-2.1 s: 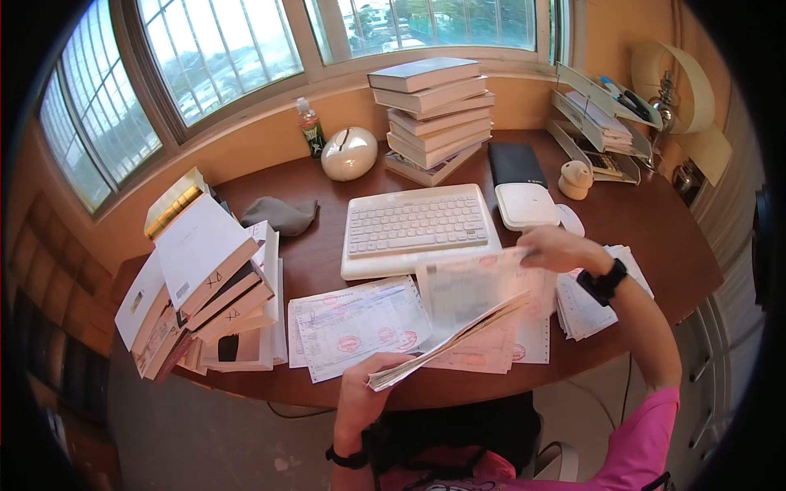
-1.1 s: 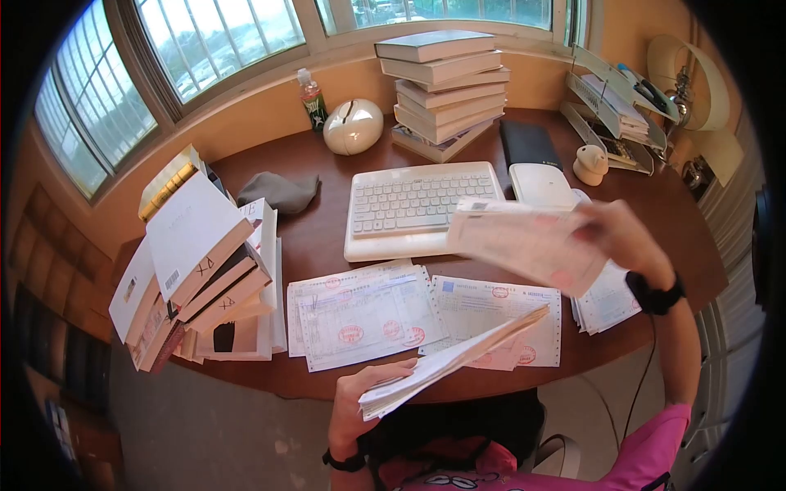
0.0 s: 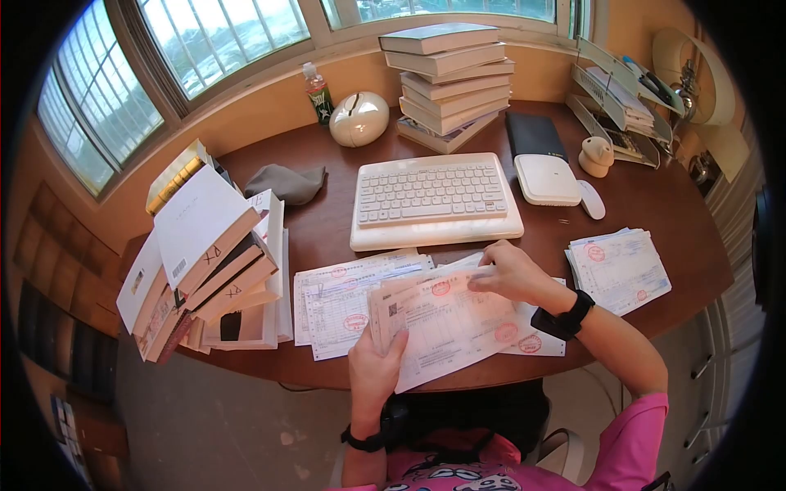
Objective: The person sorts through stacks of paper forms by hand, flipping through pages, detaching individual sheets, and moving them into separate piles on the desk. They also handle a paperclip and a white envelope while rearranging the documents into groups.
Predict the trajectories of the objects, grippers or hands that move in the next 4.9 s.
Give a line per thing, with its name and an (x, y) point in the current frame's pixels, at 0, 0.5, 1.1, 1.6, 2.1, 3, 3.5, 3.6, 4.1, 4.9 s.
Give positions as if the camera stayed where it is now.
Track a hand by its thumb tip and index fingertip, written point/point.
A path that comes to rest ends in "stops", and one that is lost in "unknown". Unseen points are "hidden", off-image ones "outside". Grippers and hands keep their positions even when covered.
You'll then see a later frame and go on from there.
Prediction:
thick stack of invoice forms: (436, 334) (444, 313) (445, 333) (414, 395) (403, 390) (375, 350) (413, 354) (416, 352) (442, 317) (423, 336)
invoice sheet with blue QR code: (531, 331) (531, 331) (531, 331) (505, 301) (513, 246) (467, 326) (419, 341) (423, 342) hidden hidden
left hand: (404, 330)/(390, 320) (390, 353)/(374, 335) (409, 364)/(396, 346) (370, 385)/(369, 372) (367, 371)/(362, 347) (373, 362)/(368, 339) (367, 353)/(366, 342) (373, 357)/(370, 343) (379, 357)/(372, 337) (389, 342)/(348, 314)
right hand: (473, 291)/(485, 270) (494, 324)/(488, 297) (495, 346)/(485, 314) (521, 317)/(529, 266) (554, 245)/(558, 232) (501, 294)/(498, 285) (419, 324)/(423, 298) (413, 316)/(413, 280) (487, 314)/(483, 289) (469, 361)/(473, 335)

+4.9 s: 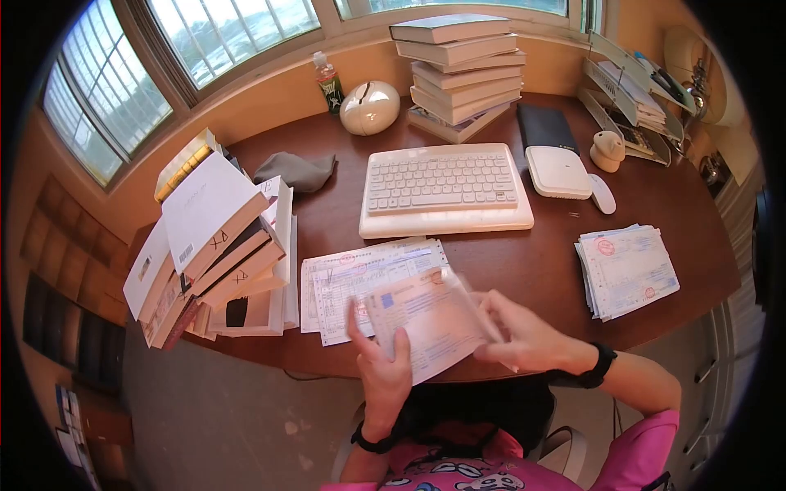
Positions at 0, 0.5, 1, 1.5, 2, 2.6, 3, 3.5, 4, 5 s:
thick stack of invoice forms: (430, 325) (446, 331) (478, 319) (473, 332) (474, 330) (474, 332) (474, 333) (474, 333) (472, 333) (485, 315)
left hand: (395, 330)/(354, 301) (444, 336)/(447, 329) (397, 332)/(413, 326) (420, 339)/(434, 331) (412, 337)/(430, 329) (421, 340)/(438, 333) (422, 337)/(441, 331) (411, 335)/(438, 335) (388, 334)/(425, 329) (440, 351)/(419, 320)
right hand: (475, 351)/(480, 325) (463, 351)/(473, 316) (546, 308)/(506, 303) (528, 308)/(480, 313) (537, 304)/(486, 307) (534, 307)/(485, 309) (534, 309)/(482, 313) (533, 308)/(481, 312) (538, 303)/(486, 310) (520, 344)/(519, 311)

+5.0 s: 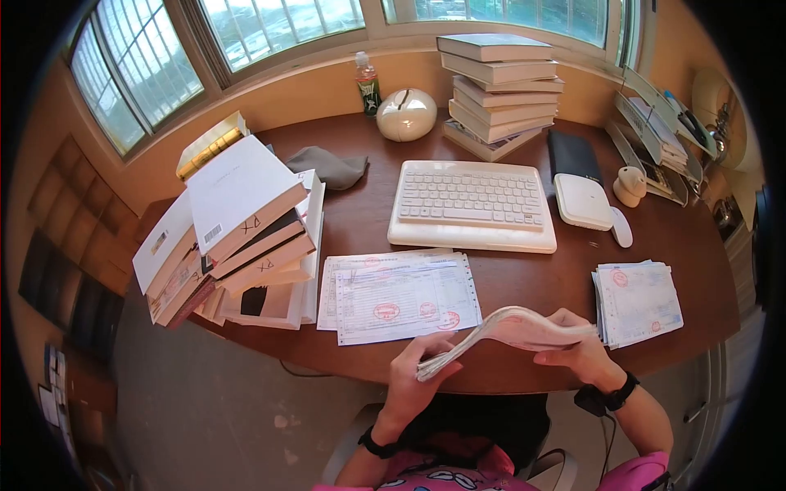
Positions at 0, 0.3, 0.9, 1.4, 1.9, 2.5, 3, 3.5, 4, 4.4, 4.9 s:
thick stack of invoice forms: (506, 331) (513, 318) (559, 296) stops
stack of forms with loose perforated strip: (399, 296) (399, 296) (402, 296) (408, 294) (400, 301) (394, 310) (408, 305) (408, 331) (407, 339) (391, 321) (391, 318)
invoice sheet with dark QR code: hidden hidden hidden hidden (398, 278) (398, 278) (398, 278) (405, 275) (394, 289) (520, 257) (551, 292)
left hand: (459, 362)/(443, 330) (452, 354)/(435, 316) (359, 309)/(330, 280) (367, 307)/(369, 297) (344, 340)/(342, 321) (354, 323)/(349, 307) (356, 304)/(342, 287) (357, 335)/(360, 324) (336, 344)/(329, 339) (329, 320)/(328, 318) (334, 321)/(324, 305)
right hand: (536, 362)/(538, 331) (561, 319)/(556, 294) (578, 256)/(575, 232) (476, 336)/(471, 304) (455, 306)/(451, 282) (451, 315)/(446, 310) (453, 312)/(467, 294) (449, 324)/(467, 298) (473, 297)/(466, 283) (576, 255)/(573, 244) (603, 299)/(601, 273)

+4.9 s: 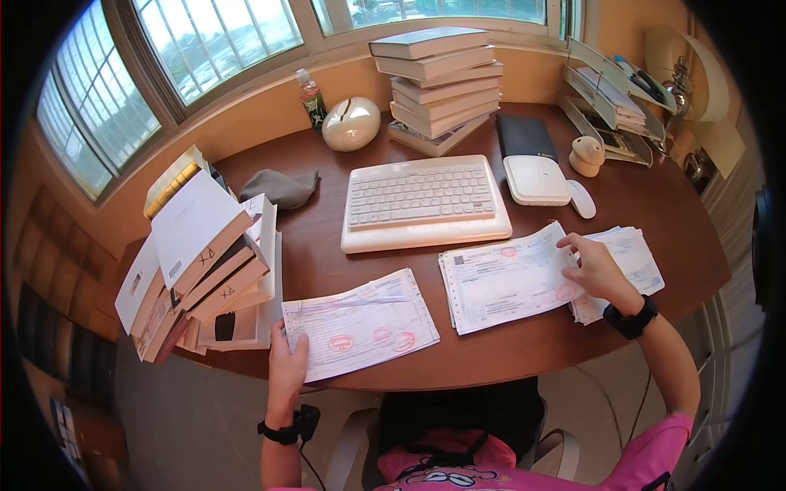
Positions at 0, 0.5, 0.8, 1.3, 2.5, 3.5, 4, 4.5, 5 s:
stack of forms with loose perforated strip: (359, 325) (368, 323) (378, 317) (395, 316) (410, 315) (375, 298) (390, 297) (388, 315) (376, 318)
bundle of red-stamped receipts: (626, 264) (626, 264) (626, 264) (626, 264) (626, 264) (626, 264) (626, 264) (626, 264) (612, 271)
left hand: (301, 335)/(291, 322) (303, 338)/(289, 326) (301, 344)/(302, 341) (311, 349)/(304, 347) (388, 398)/(332, 341) (322, 341)/(306, 322) (337, 342)/(336, 326) (354, 343)/(354, 331) (331, 345)/(326, 328)
right hand: (568, 275)/(562, 249) (448, 312)/(452, 270) (432, 306)/(423, 294) (449, 304)/(442, 286) (432, 292)/(424, 285) (421, 290)/(419, 267) (418, 308)/(409, 288) (435, 305)/(445, 297) (623, 284)/(628, 248)

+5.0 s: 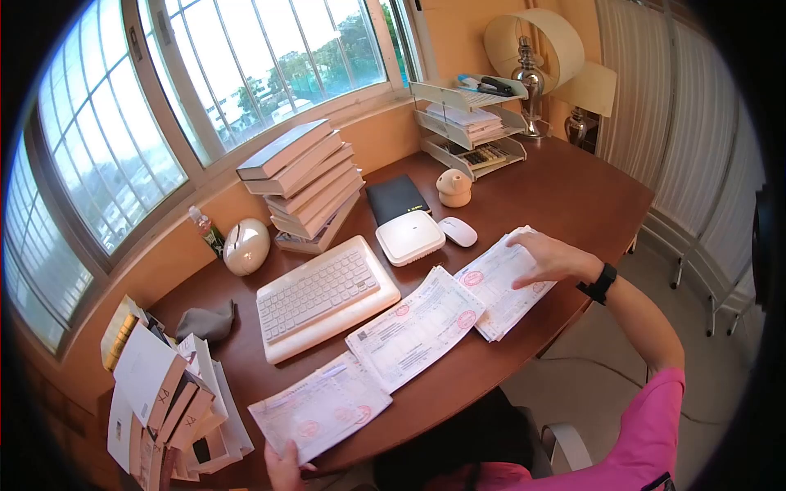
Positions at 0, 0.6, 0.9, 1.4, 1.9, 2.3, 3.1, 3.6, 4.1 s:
thick stack of invoice forms: (415, 329) (415, 329) (415, 329) (402, 336) (400, 335) (402, 332) (393, 379) (392, 386) (389, 363)
stack of forms with loose perforated strip: (322, 408) (290, 408) stops
invoice sheet with dark QR code: (415, 327) (415, 327) (415, 327) (405, 332) (400, 333) (404, 329) (392, 377) hidden hidden
left hand: (288, 441)/(279, 429) (268, 434)/(233, 418) (386, 417)/(355, 390) (377, 366)/(367, 360) (378, 365)/(353, 359) (387, 368)/(357, 361) (368, 410)/(363, 396) (349, 417)/(341, 404) (362, 404)/(347, 393)
right hand: (517, 287)/(511, 253) (510, 311)/(498, 272) (459, 334)/(438, 319) (466, 339)/(437, 334) (467, 342)/(437, 335) (468, 342)/(437, 334) (455, 384)/(441, 354) (441, 352)/(439, 330) (432, 358)/(428, 347)

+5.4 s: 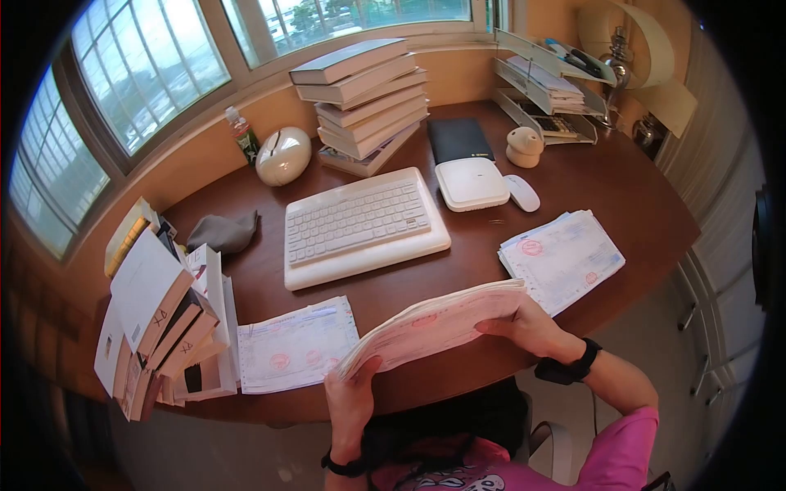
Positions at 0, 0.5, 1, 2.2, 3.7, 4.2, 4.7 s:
thick stack of invoice forms: (432, 325) (436, 324) (443, 321) (362, 332) stops
invoice sheet with dark QR code: (432, 325) (434, 322) (441, 319) (373, 331) stops
bundle of red-stamped receipts: (562, 260) (562, 260) (564, 259) (455, 330) (477, 275) (426, 320) (425, 338)
left hand: (379, 356)/(368, 340) (387, 353)/(357, 333) (402, 365)/(356, 335) (445, 350)/(447, 323) (406, 402)/(402, 344) (360, 361)/(358, 341) (370, 368)/(361, 351)
right hand: (478, 326)/(470, 305) (486, 321)/(486, 304) (554, 317)/(549, 275) (527, 381)/(532, 351) (515, 277)/(512, 264) (509, 330)/(507, 309) (477, 342)/(487, 319)

